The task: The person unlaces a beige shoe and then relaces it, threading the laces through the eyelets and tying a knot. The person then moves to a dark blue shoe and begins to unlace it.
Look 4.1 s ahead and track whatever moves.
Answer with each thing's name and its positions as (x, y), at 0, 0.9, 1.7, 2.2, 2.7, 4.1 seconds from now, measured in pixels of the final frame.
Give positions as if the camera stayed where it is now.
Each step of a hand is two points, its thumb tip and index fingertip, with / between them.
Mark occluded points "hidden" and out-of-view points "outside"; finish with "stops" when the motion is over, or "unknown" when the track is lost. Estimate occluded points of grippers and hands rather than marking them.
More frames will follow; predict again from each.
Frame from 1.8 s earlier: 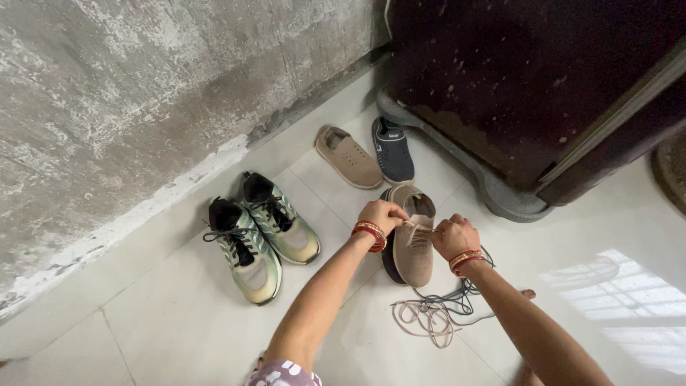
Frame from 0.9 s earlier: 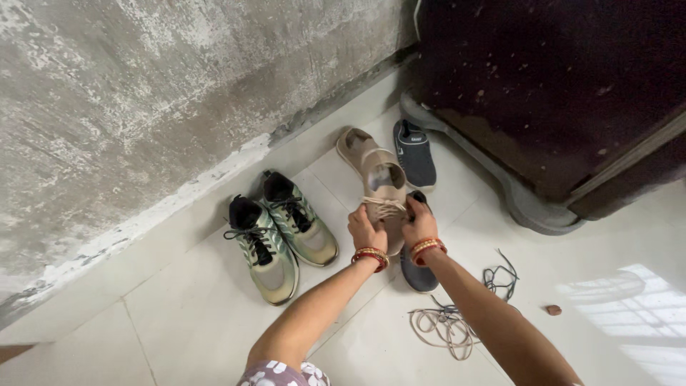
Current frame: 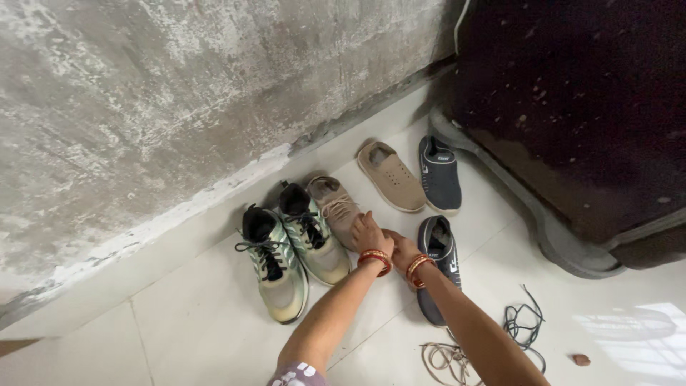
beige knit shoe: (391, 176) (396, 181) (451, 271) (461, 282) (453, 280) (457, 287)
beige shoelace: (448, 365) (448, 365) (448, 365) (450, 366) (485, 321) (483, 270)
left hand: (384, 236)/(368, 213) (385, 175)/(377, 166) (431, 262)/(432, 253) (448, 275)/(463, 244) (439, 267)/(438, 254) (445, 252)/(449, 258)
right hand: (385, 249)/(381, 229) (455, 246)/(446, 232) (458, 296)/(458, 264) (457, 369)/(449, 351) (493, 315)/(491, 312) (567, 263)/(552, 245)

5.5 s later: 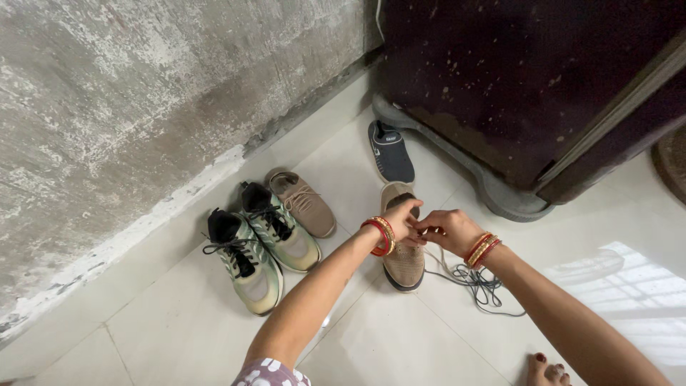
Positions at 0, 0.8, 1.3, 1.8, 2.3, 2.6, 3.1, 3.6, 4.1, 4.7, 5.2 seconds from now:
beige knit shoe: (403, 238) (403, 239) (407, 236) (406, 229) (407, 229) (407, 227) (410, 231) (393, 225) (398, 233) (402, 234) (406, 235)
beige shoelace: (432, 249) (438, 251) (441, 251) (428, 234) (444, 225) (432, 222) (434, 226) (432, 222) (437, 235) (441, 245) (441, 246)
left hand: (416, 235)/(422, 203) (422, 238)/(406, 214) (416, 226)/(397, 222) (415, 220)/(401, 221) (413, 222)/(407, 224) (413, 220)/(410, 218) (404, 231)/(399, 215) (391, 219)/(394, 209) (398, 225)/(405, 214) (395, 226)/(412, 206) (397, 226)/(409, 204)
right hand: (423, 241)/(415, 228) (440, 230)/(436, 227) (432, 238)/(428, 232) (428, 233)/(428, 231) (426, 230)/(425, 226) (425, 227)/(429, 218) (433, 216)/(432, 213) (507, 143)/(506, 142) (499, 151)/(492, 150) (436, 259)/(437, 263) (433, 251)/(438, 252)

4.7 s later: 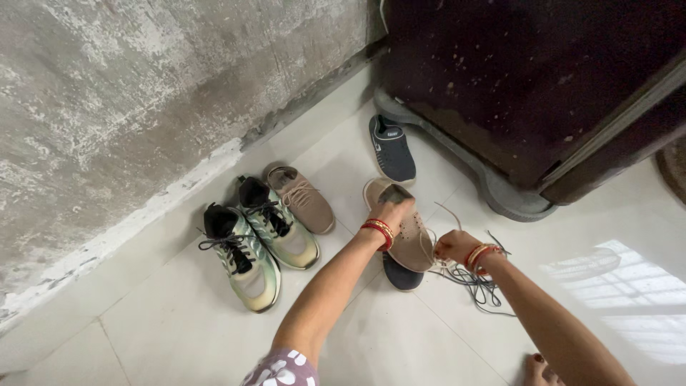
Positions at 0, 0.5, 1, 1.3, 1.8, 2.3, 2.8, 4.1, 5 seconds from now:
beige shoelace: (441, 238) (441, 240) (429, 231) (434, 222) (434, 244) (432, 264) (428, 266) (431, 263) (430, 254)
left hand: (395, 218)/(412, 198) (397, 219)/(409, 197) (421, 227)/(423, 224) (390, 231)/(391, 231) (392, 233)/(402, 219) (397, 231)/(403, 223) (395, 233)/(395, 231) (396, 240)/(399, 237) (397, 241)/(397, 234)
right hand: (436, 253)/(436, 256) (433, 245)/(437, 245) (439, 205)/(430, 209) (462, 199)/(454, 201) (421, 247)/(417, 228) (418, 241)/(417, 227) (416, 239)/(413, 238) (411, 238)/(419, 234) (407, 238)/(421, 240)

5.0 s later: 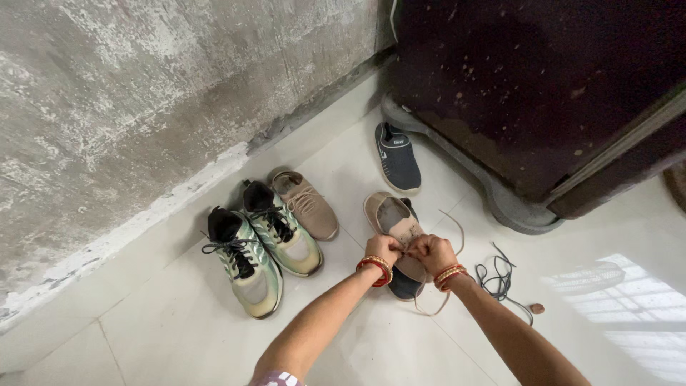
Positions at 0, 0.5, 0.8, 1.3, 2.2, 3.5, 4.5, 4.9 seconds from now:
beige knit shoe: (400, 235) (403, 234) (409, 242) (412, 239) (415, 240) (411, 241) (408, 239) (404, 238)
beige shoelace: (433, 268) (431, 271) (402, 225) (360, 216) (435, 240) (406, 245) (413, 250) (409, 250)
left hand: (400, 253)/(401, 246) (393, 247)/(399, 243) (380, 193)/(381, 190) (262, 153)/(261, 153) (335, 170)/(335, 168) (381, 234)/(385, 231) (401, 250)/(393, 233) (402, 248)/(392, 232)
right hand: (411, 251)/(425, 253) (415, 225)/(419, 208) (423, 227)/(423, 219) (429, 232)/(434, 221) (461, 206)/(465, 225) (422, 236)/(422, 230) (420, 251)/(419, 246) (415, 250)/(415, 248)

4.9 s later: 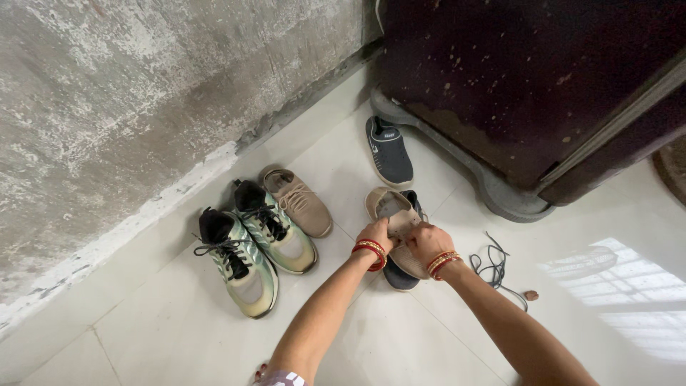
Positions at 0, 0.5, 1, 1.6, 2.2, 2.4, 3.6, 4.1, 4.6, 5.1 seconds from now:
beige shoelace: (405, 242) (406, 240) (399, 244) (399, 240) (453, 190) (461, 188) (403, 211) (410, 224) (410, 243) (405, 241)
left hand: (398, 240)/(387, 225) (396, 241)/(386, 227) (393, 238)/(385, 226) (383, 237)/(387, 225) (389, 238)/(384, 211) (383, 237)/(379, 204) (413, 201)/(417, 200) (408, 219)/(402, 207) (392, 216)/(394, 215) (384, 204)/(389, 211)
right hand: (411, 242)/(410, 240) (411, 243)/(411, 239) (404, 241)/(407, 236) (404, 233)/(406, 232) (550, 119)/(544, 130) (574, 110)/(568, 113) (421, 215)/(422, 199) (423, 237)/(415, 232) (423, 240)/(416, 237) (428, 241)/(421, 237)

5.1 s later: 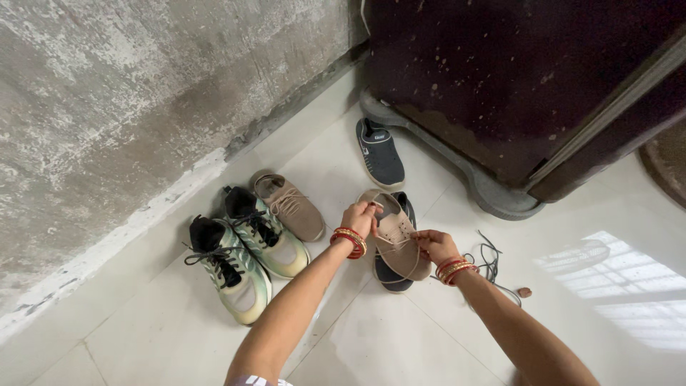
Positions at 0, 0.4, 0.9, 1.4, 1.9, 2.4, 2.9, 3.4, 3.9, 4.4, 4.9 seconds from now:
beige knit shoe: (397, 235) (396, 236) (393, 237) (384, 238) (382, 240) (396, 239) (397, 238) (393, 241) (395, 240) (393, 242) (390, 237)
beige shoelace: (397, 241) (400, 247) (399, 254) (399, 246) (396, 248) (403, 235) (439, 200) (397, 244) (400, 247) (392, 244) (384, 242)
left hand: (373, 205)/(379, 212) (395, 220)/(385, 195) (404, 231)/(394, 224) (399, 231)/(394, 229) (396, 233)/(391, 231) (395, 230)/(392, 227) (390, 236)/(399, 218) (384, 235)/(394, 225) (385, 231)/(400, 218) stops
right hand: (420, 240)/(412, 236) (413, 243)/(410, 240) (407, 244)/(410, 247) (404, 240)/(402, 244) (403, 238)/(406, 232) (415, 212)/(413, 210) (498, 128)/(498, 121) (402, 242)/(396, 238) (405, 248)/(402, 244) (400, 243)/(397, 240) (385, 248)/(390, 244)

